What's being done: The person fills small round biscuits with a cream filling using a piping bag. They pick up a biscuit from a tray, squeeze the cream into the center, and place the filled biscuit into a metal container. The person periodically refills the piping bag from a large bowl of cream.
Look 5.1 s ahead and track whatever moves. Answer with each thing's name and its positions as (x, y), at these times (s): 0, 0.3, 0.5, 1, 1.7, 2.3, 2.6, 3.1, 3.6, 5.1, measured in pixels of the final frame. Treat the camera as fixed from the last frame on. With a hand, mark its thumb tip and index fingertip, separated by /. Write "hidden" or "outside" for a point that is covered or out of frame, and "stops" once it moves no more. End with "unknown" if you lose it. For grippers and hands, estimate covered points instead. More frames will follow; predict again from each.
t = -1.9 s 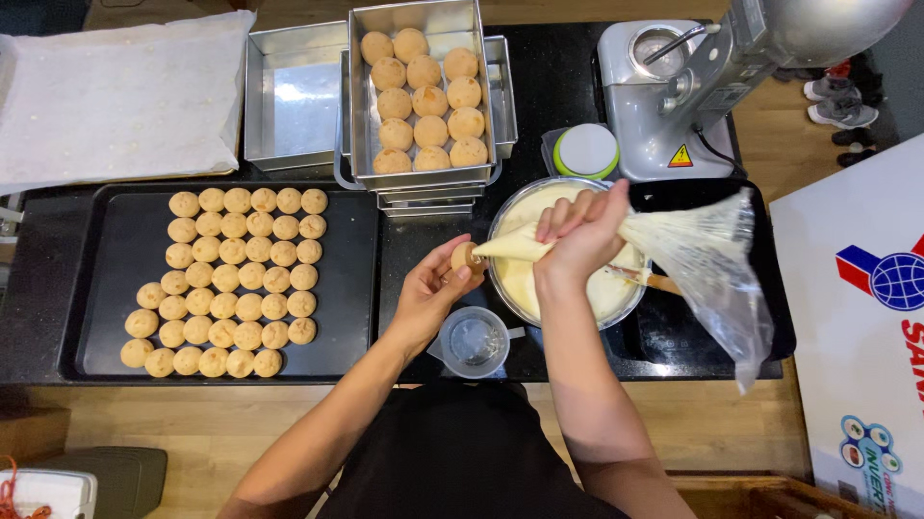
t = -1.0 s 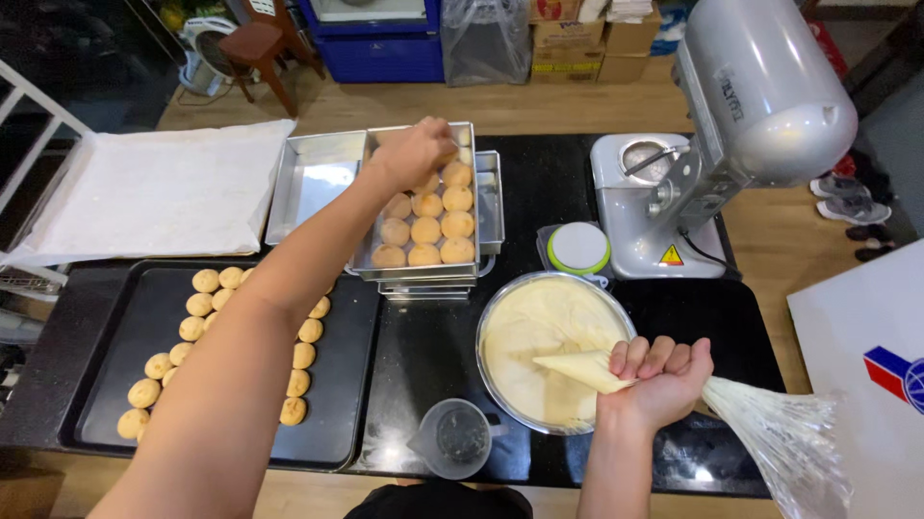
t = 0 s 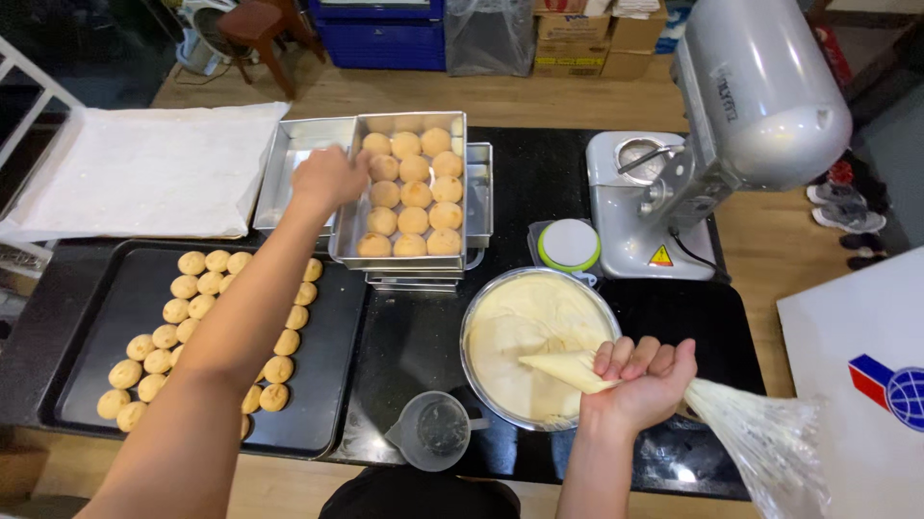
clear plastic piping bag: (700, 399) (722, 394) (746, 395) (837, 418) (804, 369) (558, 260) (563, 282) (585, 293) (538, 319) (540, 389)
small round biscuit: (274, 396) (274, 396) (274, 396) (274, 396) (274, 396) (274, 396) (274, 396) (274, 396) hidden (411, 359)
rectangular metal tin full of biscuits: (410, 190) (425, 188) (486, 125) (557, 104) (551, 143) (533, 185) stops
left hand: (367, 153)/(338, 159) (371, 168)/(362, 188) (424, 119)/(421, 139) (519, 96)/(510, 86) (542, 96)/(525, 85) (593, 262)/(602, 305) (583, 284)/(612, 310) (578, 322)/(562, 281) (265, 405)/(255, 393) (363, 379)/(386, 349)
right hand: (696, 343)/(653, 382) (706, 337)/(664, 378) (730, 336)/(684, 377) (824, 356)/(764, 392) (773, 315)/(734, 345) (559, 316)/(542, 311) (545, 325)/(546, 311) (591, 346)/(584, 353) (545, 297)/(517, 332) (517, 341)/(477, 386)

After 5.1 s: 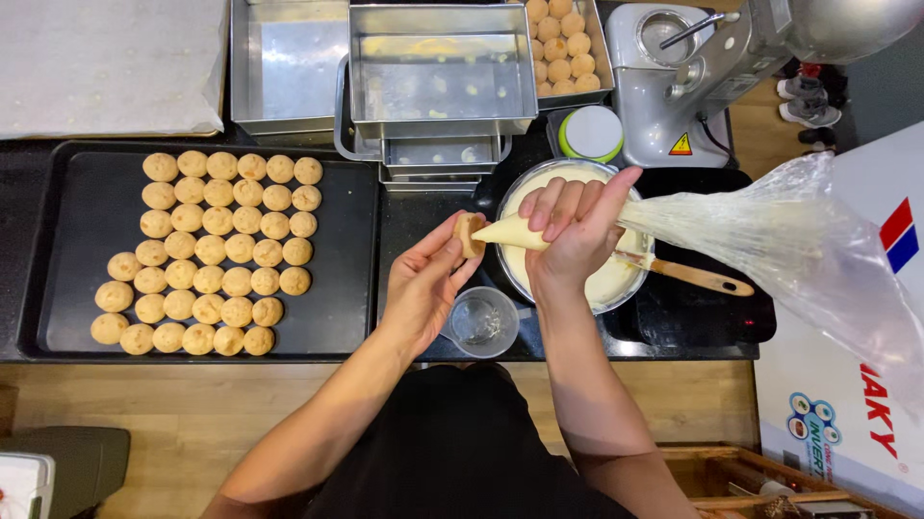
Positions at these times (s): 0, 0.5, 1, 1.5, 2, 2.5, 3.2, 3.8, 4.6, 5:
clear plastic piping bag: (664, 219) (659, 214) (656, 212) (654, 207) (662, 208) (683, 219) (713, 282) (726, 386) (765, 350) (749, 330)
small round biscuit: (471, 234) (473, 235) (481, 232) (486, 229) (490, 227) (498, 227) (524, 235) (579, 283) (507, 96) (512, 119)
left hand: (453, 240)/(467, 214) (463, 242)/(473, 215) (472, 237)/(484, 214) (479, 234)/(490, 212) (486, 233)/(493, 210) (497, 235)/(500, 214) (528, 247)/(523, 225) (584, 295)/(578, 268) (522, 99)/(504, 77) (512, 91)/(496, 84)
right hand: (642, 175)/(588, 229) (621, 164)/(586, 221) (619, 161)/(586, 218) (613, 160)/(588, 210) (623, 161)/(595, 211) (662, 176)/(619, 221) (705, 232)/(654, 263) (730, 337)/(677, 344) (771, 309)/(713, 322) (737, 288)/(696, 306)

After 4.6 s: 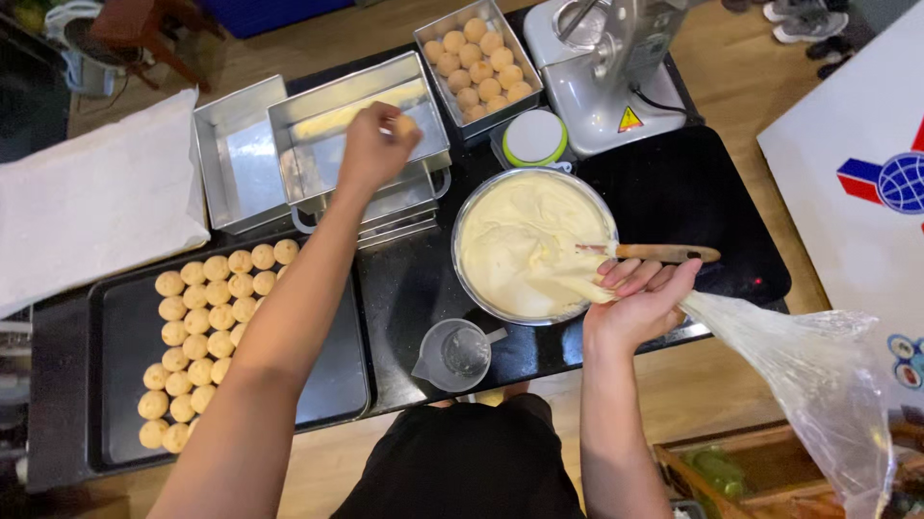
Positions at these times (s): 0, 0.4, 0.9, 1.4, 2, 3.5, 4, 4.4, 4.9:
clear plastic piping bag: (710, 313) (689, 294) (523, 271) (412, 396) (403, 347) stops
small round biscuit: (404, 130) (429, 138) stops
left hand: (415, 129)/(395, 114) (390, 130)/(379, 127) (273, 366)/(268, 365) (278, 338)/(295, 330) (295, 289)/(336, 275) outside outside outside (872, 190)/(895, 192)
right hand: (704, 266)/(652, 296) (671, 252)/(633, 282) (513, 245)/(495, 291) (390, 353)/(396, 313) (544, 285)/(533, 260) outside outside outside outside

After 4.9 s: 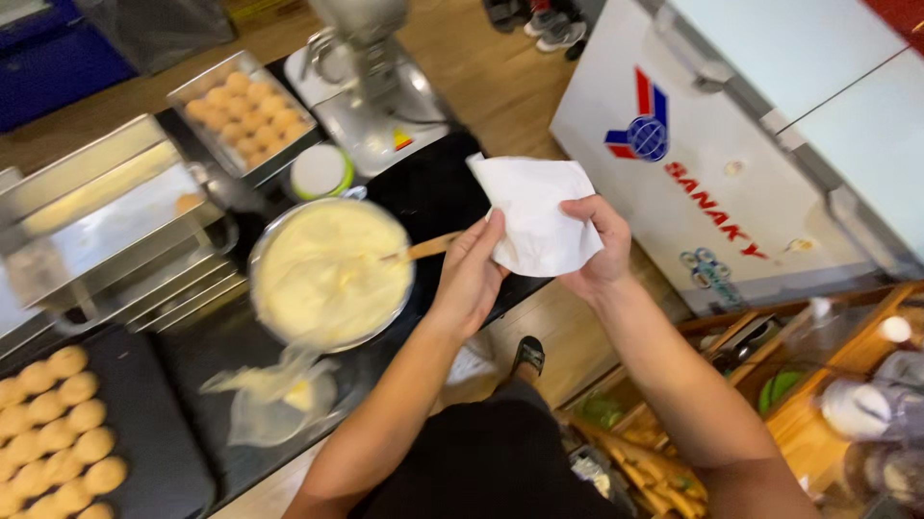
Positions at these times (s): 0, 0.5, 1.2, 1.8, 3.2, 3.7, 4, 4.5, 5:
clear plastic piping bag: (286, 386) (286, 386) (286, 386) (286, 386) (166, 472) (181, 463) (134, 501) (136, 491) outside
white paper tissue: (539, 213) (324, 318) (372, 428) (361, 370) (274, 418) stops
left hand: (482, 217)/(510, 211) (324, 334)/(329, 317) (352, 429)/(363, 408) (317, 427)/(324, 406) (98, 487)/(103, 476) (64, 507)/(75, 496) (71, 512)/(80, 505) outside outside
right hand: (572, 200)/(541, 179) (426, 268)/(363, 248) (385, 408)/(379, 400) (385, 387)/(375, 362) (287, 409)/(291, 398) (289, 408)/(287, 394) (160, 470)/(173, 432) (181, 434)/(196, 432) (139, 487)/(164, 487)

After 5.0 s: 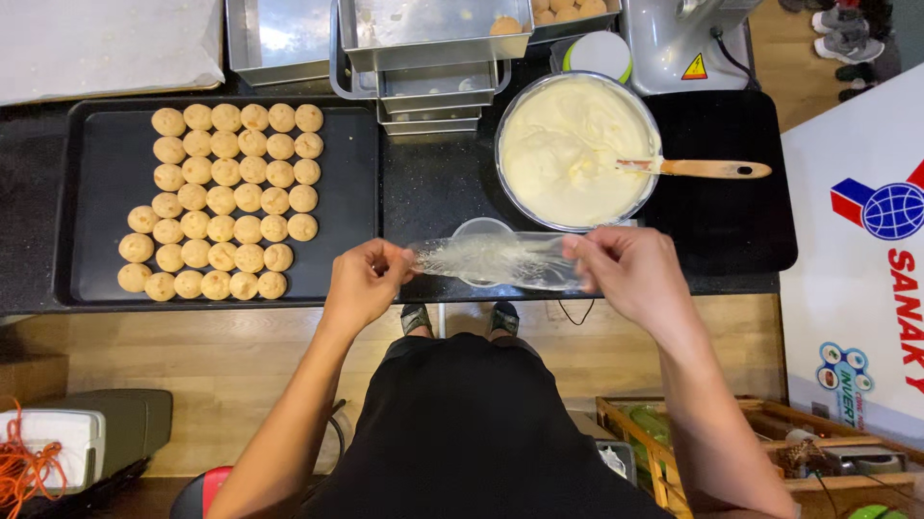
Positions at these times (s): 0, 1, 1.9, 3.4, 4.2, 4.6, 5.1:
clear plastic piping bag: (491, 261) (469, 254) (474, 246) (468, 226) (478, 231) (489, 235) (474, 226)
clear plastic measuring cup: (484, 252) (484, 252) (473, 250) (468, 230) (473, 234) (483, 238) (468, 230)
spatula with wooden handle: (673, 167) (673, 167) (645, 153) (673, 150) (587, 190) (525, 220) (564, 226)
left hand: (407, 255)/(409, 263) (412, 240)/(419, 240) (492, 275)/(471, 241) (484, 264)/(463, 218) (506, 267)/(469, 215) (503, 276)/(463, 217) (490, 273)/(461, 223)
right hand: (571, 244)/(570, 257) (526, 251)/(520, 255) (652, 148)/(681, 153) (693, 151)/(701, 164) (534, 212)/(542, 199) (556, 216)/(561, 214) (612, 238)/(614, 215)

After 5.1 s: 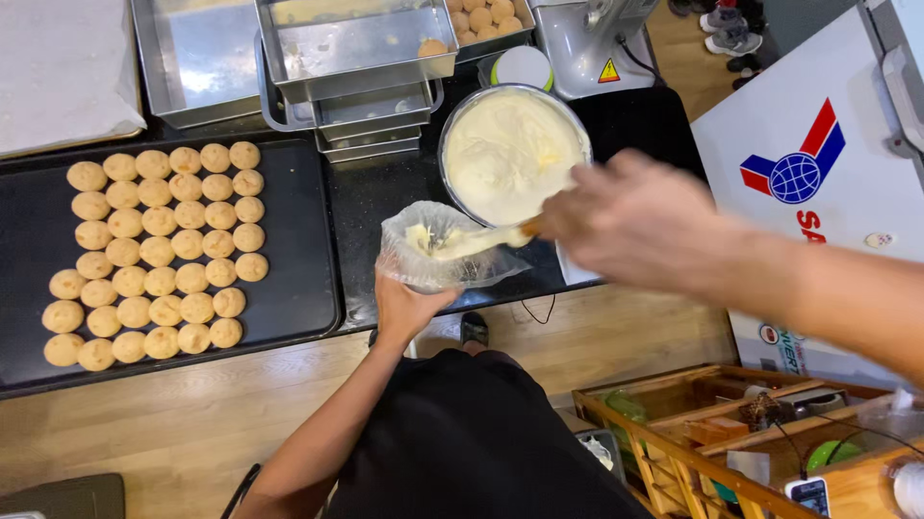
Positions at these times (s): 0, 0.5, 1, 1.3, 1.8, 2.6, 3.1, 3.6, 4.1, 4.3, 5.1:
clear plastic piping bag: (436, 245) (478, 269) (503, 265) (460, 262) (442, 243) (447, 248) (441, 251) (500, 263) (462, 271) (432, 271) (446, 266)
clear plastic measuring cup: (432, 249) (475, 272) (500, 268) (458, 265) (439, 246) (444, 251) (438, 254) (497, 264) (457, 273) (431, 274) (445, 269)
spatula with wooden handle: (523, 231) (588, 144) (584, 185) (588, 178) (602, 146) (484, 222) (605, 141) (570, 176) (584, 189) (594, 178) (489, 226)
left hand: (460, 287)/(424, 244) (490, 308)/(451, 227) (514, 307)/(467, 223) (478, 306)/(449, 243) (455, 284)/(419, 236) (468, 291)/(430, 240) (473, 294)/(443, 246) (510, 307)/(490, 241) (478, 318)/(441, 252) (452, 309)/(411, 254) (465, 303)/(420, 252)
right hand: (571, 232)/(568, 211) (613, 145)/(624, 142) (591, 181)/(609, 191) (602, 176)/(614, 196) (622, 142)/(637, 153) (518, 221)/(524, 211) (630, 141)/(663, 128) (572, 177)/(601, 174) (592, 187)/(604, 204) (610, 179)/(620, 195) (507, 227)/(526, 210)

